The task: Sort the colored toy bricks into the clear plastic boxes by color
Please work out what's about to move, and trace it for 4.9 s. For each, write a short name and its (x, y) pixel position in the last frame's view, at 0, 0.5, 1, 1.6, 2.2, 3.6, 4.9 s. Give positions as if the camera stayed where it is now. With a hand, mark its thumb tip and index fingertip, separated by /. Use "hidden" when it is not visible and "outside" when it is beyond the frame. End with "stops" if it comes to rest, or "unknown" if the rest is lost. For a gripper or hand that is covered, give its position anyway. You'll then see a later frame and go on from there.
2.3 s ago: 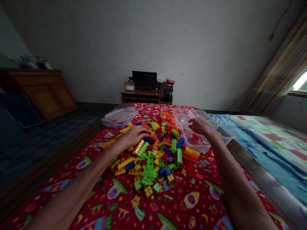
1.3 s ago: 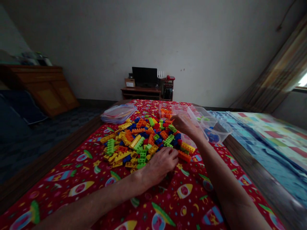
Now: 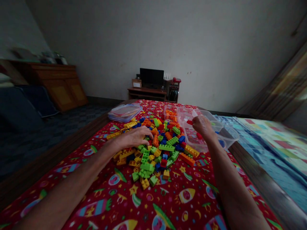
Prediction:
small red brick: (190, 122) (192, 136) hidden hidden hidden hidden hidden
small red brick: hidden (146, 131) (158, 128) (191, 121) hidden hidden hidden
long green brick: (166, 148) (166, 148) (166, 148) (166, 140) (165, 134) (151, 129) (152, 132)
green brick: (176, 130) (176, 130) (176, 130) (176, 130) (172, 129) (161, 127) (205, 111)
left hand: (150, 144)/(153, 142) (153, 135)/(153, 132) (159, 129)/(156, 137) (172, 167)/(176, 163) (157, 139)/(160, 138) (148, 130)/(150, 125) (150, 135)/(153, 132)
right hand: (196, 123)/(193, 124) (189, 121)/(183, 119) (167, 125)/(164, 127) (193, 122)/(191, 124) (175, 130)/(172, 127) (161, 133)/(160, 129) (203, 112)/(206, 113)

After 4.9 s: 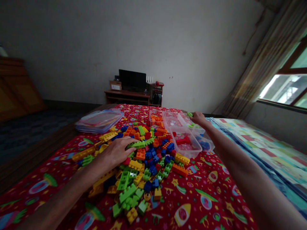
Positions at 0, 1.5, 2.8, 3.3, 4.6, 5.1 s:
pile of colored toy bricks: (139, 163) (139, 163) (139, 163) (139, 163) (131, 158) (133, 157)
long green brick: (138, 145) (146, 143) stops
green brick: (190, 115) (192, 126) stops
long yellow brick: (136, 165) (136, 165) hidden (130, 145) (168, 124) (171, 125)
right hand: (189, 116)/(191, 117) (192, 117)/(192, 116) (142, 162)/(129, 159) (143, 149)/(138, 143) (167, 118)/(167, 124) (168, 122)/(164, 125)

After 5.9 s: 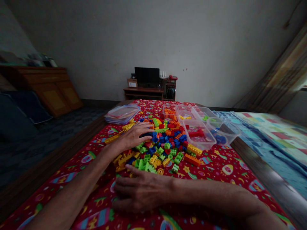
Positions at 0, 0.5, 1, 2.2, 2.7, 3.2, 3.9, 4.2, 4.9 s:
blue brick: hidden hidden hidden hidden hidden (150, 151) (152, 135) (155, 132) (157, 130)
left hand: (152, 138)/(154, 133) (145, 128)/(149, 128) (147, 139)/(152, 135) (148, 137)/(155, 135) (148, 133)/(152, 129) (152, 156)/(156, 153) (156, 131)/(158, 132) (154, 126)/(155, 122) (151, 125)/(153, 120)
right hand: (126, 208)/(119, 206) (153, 142)/(148, 139) (171, 126)/(168, 130) (158, 140)/(159, 142) (158, 147)/(153, 141) (168, 143)/(168, 144) (160, 140)/(160, 137) (158, 137)/(150, 132) (155, 135)/(151, 127)

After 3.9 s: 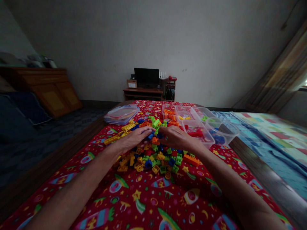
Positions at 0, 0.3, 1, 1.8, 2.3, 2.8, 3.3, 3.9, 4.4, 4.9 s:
pile of colored toy bricks: (151, 151) (151, 151) (151, 151) (151, 151) (156, 148) (149, 144) (150, 151) stops
blue brick: (151, 135) (154, 132) (156, 131) (206, 107) hidden hidden hidden hidden hidden hidden
green brick: hidden hidden hidden hidden hidden hidden (158, 129) (162, 126) (164, 124) (171, 119)
left hand: (155, 131)/(157, 132) (153, 127)/(154, 122) (150, 126)/(152, 120) (154, 128)/(156, 123) (161, 138)/(167, 137) (174, 167)/(177, 162) (155, 141)/(159, 135) (157, 131)/(160, 126) (163, 127)/(161, 120) (158, 125)/(160, 121)
right hand: (159, 141)/(159, 137) (157, 137)/(149, 132) (154, 135)/(150, 128) (204, 109)/(202, 107) (218, 111)/(217, 111) (173, 127)/(170, 130) (168, 134)/(161, 132) (170, 126)/(169, 124) (162, 128)/(161, 120) (171, 124)/(168, 116)

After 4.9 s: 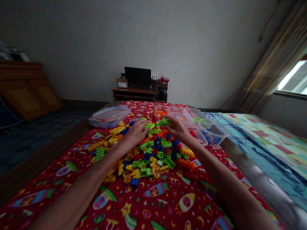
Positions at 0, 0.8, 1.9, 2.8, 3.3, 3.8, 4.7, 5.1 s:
green brick cluster: (149, 126) (152, 128) (144, 125) (151, 128) (191, 107) (197, 119) stops
long orange brick: hidden hidden hidden hidden (130, 137) (131, 137) (133, 127) (140, 129)
left hand: (150, 127)/(152, 123) (146, 128)/(151, 125) (138, 127)/(140, 122) (147, 129)/(147, 126) (131, 126)/(132, 125) (127, 138)/(130, 132) (129, 129)/(130, 129) (139, 129)/(141, 126)
right hand: (165, 126)/(161, 118) (187, 109)/(186, 108) (153, 133)/(152, 131) (152, 133)/(148, 125) (192, 111)/(191, 108) unknown

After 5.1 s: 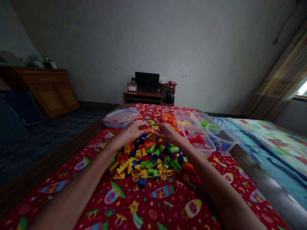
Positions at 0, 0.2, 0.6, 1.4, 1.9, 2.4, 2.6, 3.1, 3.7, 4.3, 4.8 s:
long orange brick: (149, 130) (151, 131) (165, 116) (169, 117) stops
yellow brick: hidden hidden hidden hidden hidden hidden hidden (159, 132) (164, 132) (186, 115) (184, 123)
left hand: (148, 131)/(150, 128) (151, 131)/(152, 127) (145, 122)/(146, 118) (127, 130)/(125, 131) (145, 126)/(145, 128) (151, 121)/(156, 122) (144, 117)/(151, 120) (146, 144)/(151, 139) (146, 142)/(152, 138) (146, 134)/(149, 131) (148, 131)/(150, 130)
right hand: (153, 133)/(152, 126) (154, 135)/(153, 131) (166, 122)/(167, 123) (164, 127)/(162, 128) (162, 137)/(159, 138) (152, 143)/(149, 138) (143, 161)/(140, 150) (162, 136)/(156, 131) (168, 137)/(162, 129) (188, 115)/(187, 115) (183, 115)/(180, 112)

